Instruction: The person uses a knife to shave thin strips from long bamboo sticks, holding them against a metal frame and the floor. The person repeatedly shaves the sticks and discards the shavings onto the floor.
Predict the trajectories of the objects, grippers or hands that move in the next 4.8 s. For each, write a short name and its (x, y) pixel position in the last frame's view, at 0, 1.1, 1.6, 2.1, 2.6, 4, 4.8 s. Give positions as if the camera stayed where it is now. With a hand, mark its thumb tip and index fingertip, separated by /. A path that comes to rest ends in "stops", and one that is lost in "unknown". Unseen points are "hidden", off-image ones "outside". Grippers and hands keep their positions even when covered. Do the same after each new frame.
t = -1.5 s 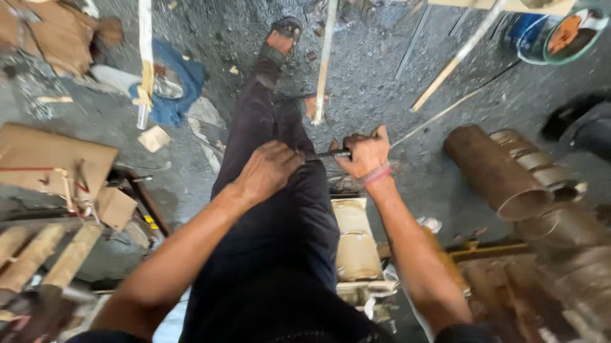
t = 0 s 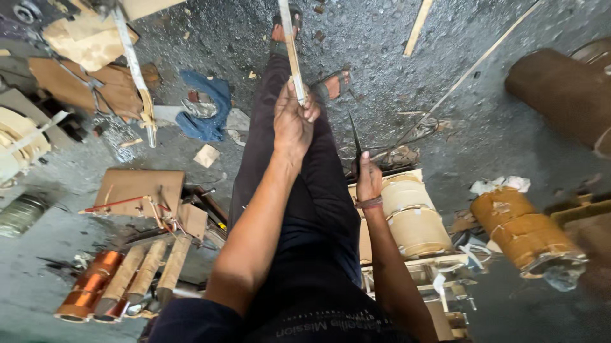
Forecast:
knife with dark handle: (359, 149) hidden (359, 168) hidden hidden hidden hidden
long white and tan strip: (291, 50) (302, 39) (280, 32) (285, 25) stops
left hand: (297, 89)/(305, 93) (289, 102)/(278, 100) (287, 96)/(301, 114) (402, 87)/(419, 61) (375, 61)/(376, 57) (402, 78)/(402, 72) (410, 70)/(413, 68)
right hand: (367, 155)/(360, 175) (304, 99)/(314, 108) (366, 173)/(360, 188) (447, 89)/(436, 94) (434, 64)/(439, 68) (383, 71)/(385, 76) (353, 76)/(354, 57)

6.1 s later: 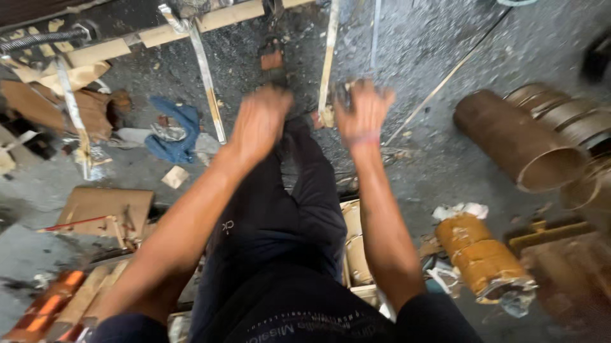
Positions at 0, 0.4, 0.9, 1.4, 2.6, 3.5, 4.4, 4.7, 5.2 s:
knife with dark handle: (342, 97) (343, 73) (371, 194) (371, 179) (442, 210) (400, 82) (394, 46) (363, 94) (357, 34)
long white and tan strip: (329, 50) (329, 50) (335, 48) (329, 56) (338, 45) (332, 61) (332, 61) (342, 21) (323, 17)
left hand: (280, 119)/(285, 112) (292, 102)/(288, 101) (322, 89)/(336, 92) (307, 99)/(307, 88) (338, 99)/(352, 105) (393, 73)/(395, 80) (382, 13)/(392, 27) (354, 11)/(373, 23) (372, 11)/(368, 15)
right hand: (337, 105)/(348, 92) (350, 92)/(364, 80) (361, 196)/(373, 198) (360, 196)/(373, 191) (445, 214)/(435, 191) (402, 97)/(390, 113) (387, 46)/(390, 56) (363, 45)/(351, 58) (382, 30)/(353, 42)

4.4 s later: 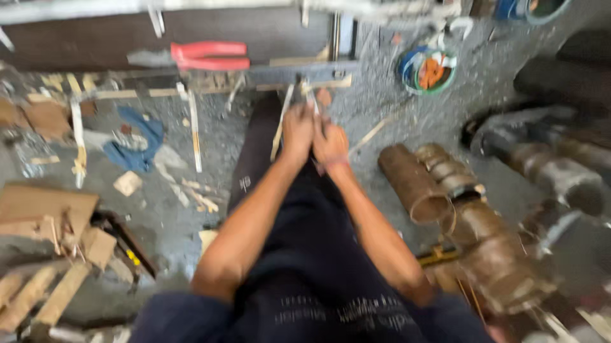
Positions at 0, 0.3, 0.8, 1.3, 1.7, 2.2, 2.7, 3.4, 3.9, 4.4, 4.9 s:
knife with dark handle: (317, 114) (299, 136) (297, 99) (349, 101) (335, 88) (364, 126) (333, 107) (363, 69) (366, 110) (358, 100) (350, 118)
long white and tan strip: (282, 122) (285, 103) (274, 99) (268, 112) (268, 112) (283, 111) (298, 114) (271, 122) (274, 118) (276, 115) (272, 120)
left hand: (309, 99)/(316, 105) (292, 98)/(303, 104) (305, 94)/(303, 94) (315, 116)/(313, 116) (316, 95)/(318, 93) (292, 70)/(297, 65) (307, 99)/(306, 106) (290, 95)/(291, 88) (294, 62)/(297, 63) (302, 74)/(300, 73) (297, 66)/(306, 52)
right hand: (312, 115)/(315, 118) (300, 107)/(293, 112) (311, 102)/(295, 101) (315, 110)/(310, 117) (323, 104)/(310, 99) (374, 130)/(355, 149) (337, 117)/(344, 118) (361, 59)/(364, 74) (374, 115)/(388, 130) (363, 109)/(373, 126) (344, 102)/(352, 121)

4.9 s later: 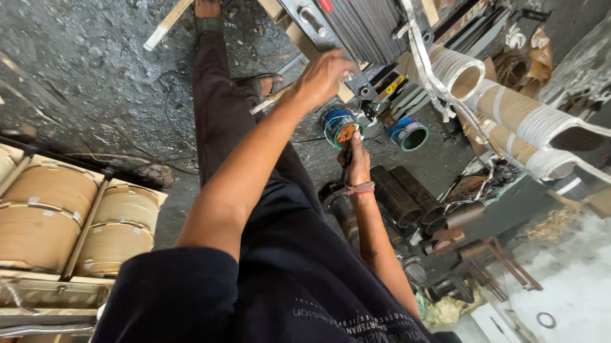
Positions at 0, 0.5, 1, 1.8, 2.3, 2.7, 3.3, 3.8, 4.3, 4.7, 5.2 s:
knife with dark handle: (350, 148) (348, 131) (347, 129) (374, 84) (374, 83) (362, 77) (363, 92) (385, 119) (338, 176) (340, 177) (350, 172)
long white and tan strip: (279, 95) (280, 94) (281, 93) (288, 90) (288, 90) (288, 90) (286, 91) (284, 92) (292, 91) (304, 86) (299, 82)
left hand: (338, 73)/(353, 70) (331, 74)/(341, 70) (334, 86)/(341, 75) (367, 84)/(369, 88) (367, 81)/(369, 84) (357, 89)/(360, 90) (333, 78)/(341, 77) (337, 85)/(338, 71) (331, 84)/(339, 75) (341, 77)/(342, 76) (334, 108)/(324, 101)
right hand: (361, 133)/(345, 150) (356, 126)/(341, 145) (354, 126)/(344, 145) (379, 86)/(395, 98) (379, 83)/(394, 91) (370, 75)/(400, 93) (366, 94)/(369, 115) (395, 127)/(393, 148) (346, 180)/(336, 196) (348, 182)/(337, 196) (357, 178)/(345, 194)

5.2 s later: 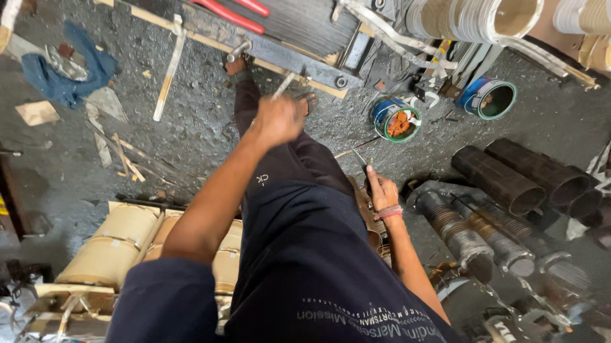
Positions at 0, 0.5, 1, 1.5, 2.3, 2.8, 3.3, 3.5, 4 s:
knife with dark handle: (365, 164) (366, 166) (371, 165) (374, 160) hidden hidden (210, 67) (211, 84) (214, 122)
long white and tan strip: (169, 74) (169, 74) (169, 74) (169, 74) (169, 74) (169, 74) (169, 74) (169, 74) (145, 81)
long white and tan strip: (273, 97) (269, 106) (278, 96) (265, 113) (272, 108) stops
left hand: (305, 108)/(296, 105) (306, 86)/(304, 72) (287, 117)/(291, 108) (313, 80)/(311, 71) (368, 243)/(376, 239) (315, 252)/(339, 249) (204, 52)/(223, 59) (210, 51)/(223, 56) (148, 16)/(167, 20)
right hand: (371, 168)/(369, 187) (373, 172)/(374, 190) (377, 167)/(377, 187) (381, 164)/(380, 184) (355, 158)/(360, 175) (282, 140)/(284, 159) (210, 65)/(215, 92) (216, 64)/(224, 87) (220, 122)/(217, 145)

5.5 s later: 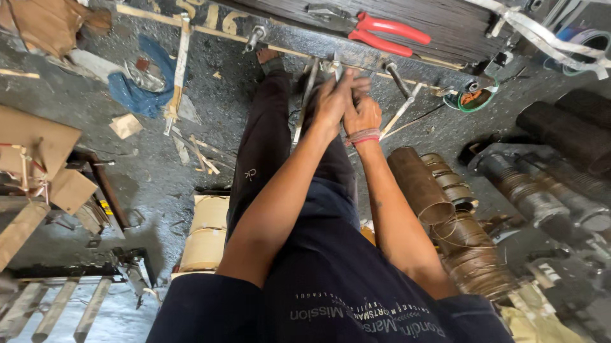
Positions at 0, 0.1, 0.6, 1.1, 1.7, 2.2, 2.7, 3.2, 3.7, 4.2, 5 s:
knife with dark handle: (339, 76) (341, 81) (354, 107) (365, 81) hidden hidden hidden (347, 86) (314, 81) (373, 132) (376, 139)
left hand: (348, 71)/(360, 76) (351, 72)/(362, 79) (341, 88)/(351, 92) (344, 71)/(355, 67) (344, 67)/(356, 65) (345, 69)/(359, 67) (354, 74)/(359, 80) (351, 81)/(357, 77) (313, 74)/(313, 82) (329, 63)/(333, 60) (330, 65)/(331, 62)
right hand: (346, 94)/(349, 96) (344, 99)/(348, 95) (360, 113)/(352, 131) (368, 90)/(387, 96) (361, 72)/(384, 64) (359, 72)/(382, 67) (360, 81)/(380, 100) (348, 97)/(359, 112) (322, 97)/(328, 107) (375, 137)/(368, 157) (370, 151)/(372, 159)

